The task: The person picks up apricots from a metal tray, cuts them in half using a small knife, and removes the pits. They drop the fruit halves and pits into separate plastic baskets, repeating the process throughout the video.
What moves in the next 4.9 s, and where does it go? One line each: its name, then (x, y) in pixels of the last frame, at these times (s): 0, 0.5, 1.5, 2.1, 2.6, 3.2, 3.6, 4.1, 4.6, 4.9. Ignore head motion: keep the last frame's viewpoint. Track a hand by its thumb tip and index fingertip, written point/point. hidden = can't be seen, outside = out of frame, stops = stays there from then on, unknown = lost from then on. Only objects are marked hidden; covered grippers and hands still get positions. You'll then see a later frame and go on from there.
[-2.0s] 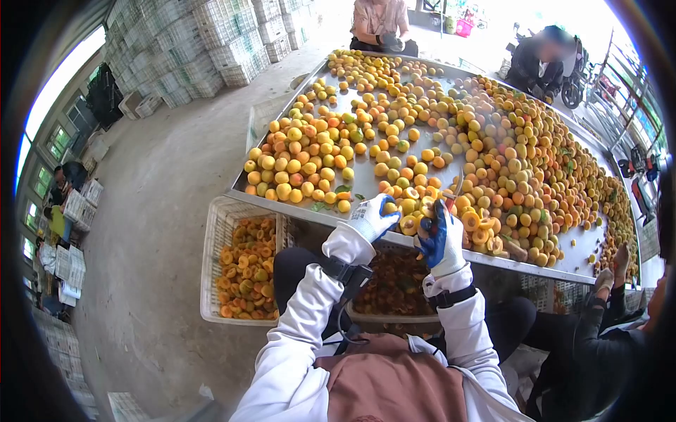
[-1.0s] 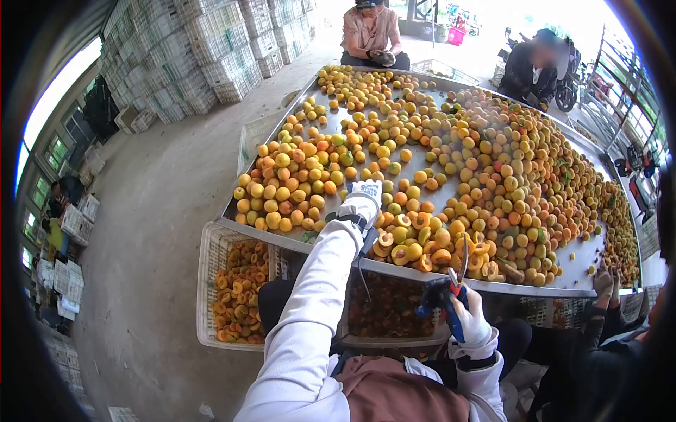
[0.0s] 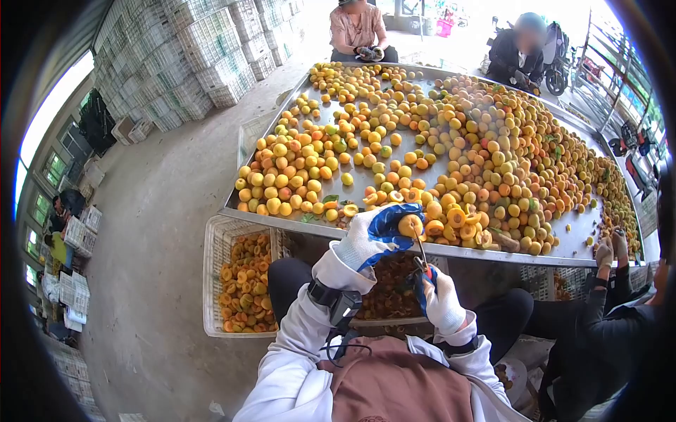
red-handled curved knife: (426, 265) (432, 270) (435, 273) (430, 270) (442, 245) (398, 208) (282, 219) (446, 230) (414, 252) (417, 261)
yellow-orange apricot: (410, 225) (424, 242) (431, 250) (432, 256) (426, 267) (376, 223) hidden hidden hidden hidden
orange apricot: hidden hidden hidden hidden hidden hidden hidden hidden (391, 209) (401, 226)
left hand: (411, 242)/(413, 208) (425, 257)/(429, 230) (437, 258)/(436, 234) (427, 251)/(439, 253) (435, 280)/(431, 252) (367, 209)/(353, 192) (360, 202)/(349, 191) (373, 187)/(368, 182) (388, 218)/(391, 196) (400, 237)/(399, 199)
right hand: (420, 281)/(415, 279) (423, 282)/(418, 281) (427, 279)/(416, 278) (420, 280)/(414, 288) (436, 256)/(427, 262) (388, 212)/(378, 225) (271, 227)/(280, 224) (437, 237)/(427, 234) (408, 263)/(406, 262) (409, 274)/(406, 272)

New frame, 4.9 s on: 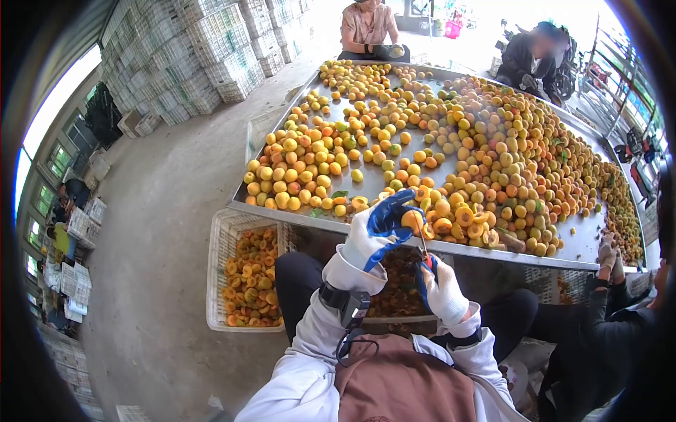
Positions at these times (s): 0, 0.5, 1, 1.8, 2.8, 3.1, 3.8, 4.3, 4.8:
red-handled curved knife: (427, 256) (429, 256) (431, 267) (456, 252) (450, 253) (435, 252) (423, 255) (435, 251) (426, 252)
orange apricot: (413, 220) (423, 231) (421, 236) (439, 267) (431, 259) (415, 257) (407, 246) (418, 256) (415, 260)
left hand: (412, 231)/(411, 194) (425, 231)/(431, 223) (421, 239)/(428, 225) (440, 276)/(443, 252) (437, 272)/(434, 249) (425, 264)/(419, 249) (405, 246)/(411, 252) (411, 249)/(416, 251) (415, 254)/(413, 254)
right hand: (418, 269)/(415, 268) (421, 262)/(414, 260) (421, 269)/(416, 275) (447, 256)/(435, 264) (441, 254)/(430, 260) (426, 256)/(415, 264) (412, 259)/(407, 257) (415, 262)/(428, 250) (415, 264)/(419, 257)

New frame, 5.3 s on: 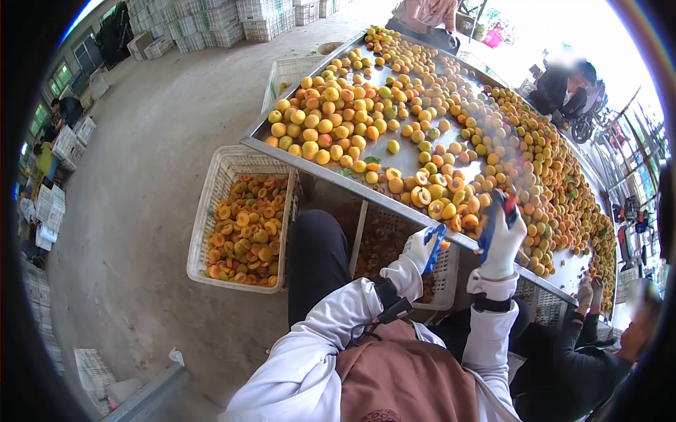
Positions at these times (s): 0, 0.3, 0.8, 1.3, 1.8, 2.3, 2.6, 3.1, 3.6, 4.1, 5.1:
red-handled curved knife: (510, 203) (449, 151) (490, 189) (539, 232) (528, 236) (523, 241) (528, 245) stops
thick wooden-handled pitting tool: (520, 254) (520, 254) (520, 254) (520, 254) (520, 254) (524, 249) (527, 245) (533, 237) (496, 251) (478, 265) (454, 278)
orange apricot: (444, 244) (439, 230) hidden hidden hidden hidden hidden hidden hidden hidden hidden
yellow apricot half: hidden hidden hidden hidden hidden (417, 177) (353, 164) hidden hidden hidden hidden
orange apricot half with pit: hidden hidden hidden hidden hidden hidden hidden hidden hidden (450, 231) (434, 258)
left hand: (444, 228)/(444, 239) (435, 226)/(436, 219) (393, 153)/(394, 154) (402, 168)/(402, 167) (394, 159)/(393, 152) (414, 175)/(418, 160) (350, 165)/(356, 149) (354, 173)/(348, 155) (380, 164)/(379, 158) (445, 228)/(448, 216) (431, 242)/(445, 244)
right hand: (497, 203)/(493, 201) (428, 158)/(427, 145) (487, 198)/(490, 191) (536, 237)/(541, 231) (531, 242)/(538, 238) (519, 265)/(528, 247) (534, 265)/(541, 254) (539, 250)/(532, 236) (506, 270)/(492, 248) (486, 261)/(471, 266) (449, 286)/(448, 281)

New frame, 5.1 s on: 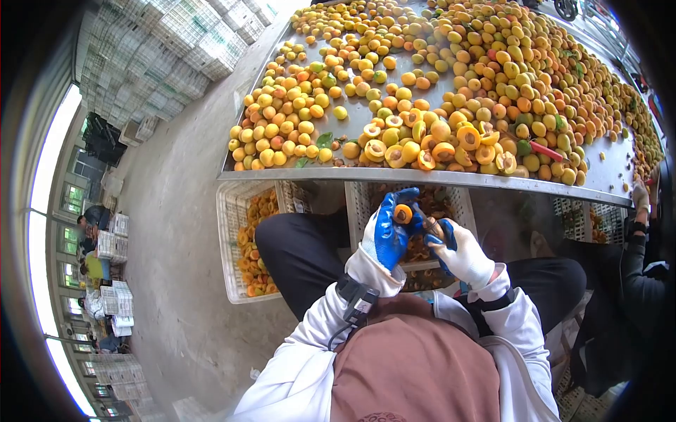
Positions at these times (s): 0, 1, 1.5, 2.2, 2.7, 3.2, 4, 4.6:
thick wooden-handled pitting tool: (434, 230) (428, 251) (443, 256) (438, 263) (460, 242) (549, 157) (534, 157) hidden
orange apricot half with pit: (402, 214) (422, 229) (436, 235) (431, 239) (429, 212) hidden hidden hidden
left hand: (388, 197)/(412, 193) (412, 196)/(431, 217) (423, 209)/(448, 223) (429, 211)/(438, 231) (428, 200)/(434, 205) (419, 209)/(420, 213) (423, 224)/(424, 229) (415, 222)/(418, 226)
right hand: (428, 241)/(430, 234) (423, 269)/(420, 259) (434, 268)/(439, 250) (431, 275)/(435, 257) (455, 249)/(451, 258) (545, 168)/(554, 151) (516, 179)/(526, 167) (516, 171)/(523, 165)

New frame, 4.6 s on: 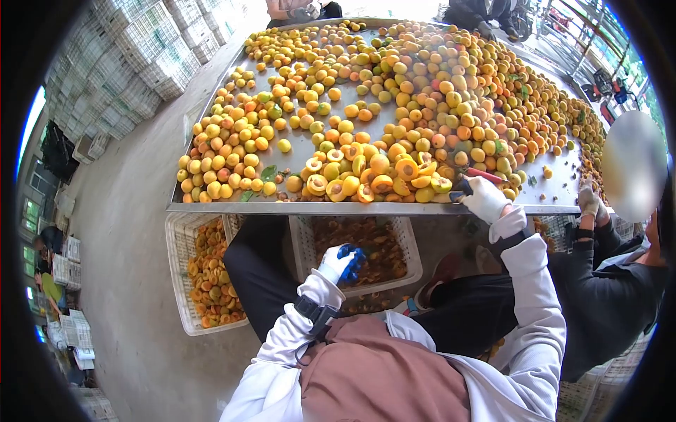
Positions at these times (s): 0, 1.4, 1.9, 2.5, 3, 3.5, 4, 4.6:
slim wooden-handled pitting tool: (461, 194) (449, 240) (463, 239) (445, 232) (399, 245) (380, 247) (339, 267) (349, 273)
apricot half with pit: hidden (436, 196) (431, 197) (431, 224) (393, 232) (354, 239) (318, 245) (328, 255)
left hand: (358, 250)/(361, 253) (212, 256)/(197, 241) (427, 208)/(428, 188) (417, 243)/(418, 223) (381, 233)/(389, 228) (333, 221)/(339, 217) (305, 224)/(330, 229) (319, 236)/(339, 243)
right hand: (454, 198)/(461, 191) (442, 244)/(433, 235) (452, 239)/(447, 234) (434, 228)/(427, 224) (388, 242)/(381, 233) (363, 250)/(361, 240) (338, 276)/(334, 282) (344, 281)/(337, 280)

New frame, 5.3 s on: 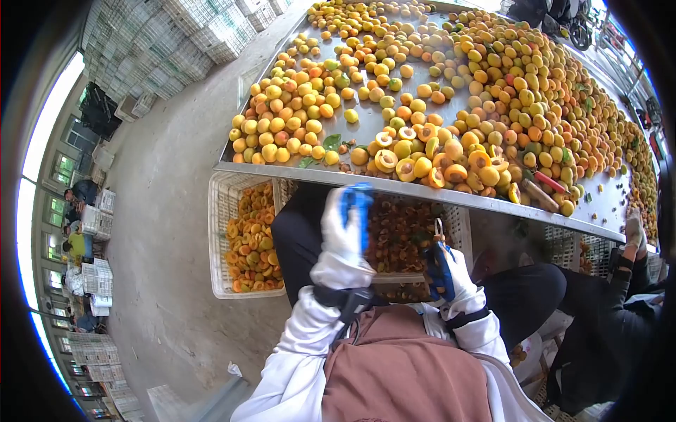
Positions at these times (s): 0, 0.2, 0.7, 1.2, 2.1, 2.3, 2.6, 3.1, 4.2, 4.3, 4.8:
slim wooden-handled pitting tool: (439, 243) (439, 240) (431, 244) (415, 247) (411, 248) (411, 248) (403, 244) (380, 239) (373, 259) (376, 259) (395, 261)
apricot half with pit: (386, 160) (386, 160) (387, 156) (395, 208) (406, 226) (407, 228) (401, 224) (366, 219) (355, 240) (358, 240) (386, 236)
left hand: (357, 199)/(361, 189) (252, 211)/(246, 200) (388, 170)/(391, 144) (387, 198)/(405, 193) (400, 205)/(413, 215) (402, 205)/(413, 218) (395, 203)/(408, 214) (356, 200)/(382, 205) (342, 211)/(362, 234) (346, 210)/(367, 233) (384, 209)/(394, 236)
right hand: (438, 242)/(427, 257) (435, 242)/(426, 252) (425, 250)/(422, 258) (410, 257)/(405, 252) (403, 257)/(403, 255) (403, 253)/(403, 253) (396, 252)/(389, 258) (371, 249)/(371, 239) (361, 268)/(363, 268) (365, 268)/(362, 273) (387, 265)/(386, 273)

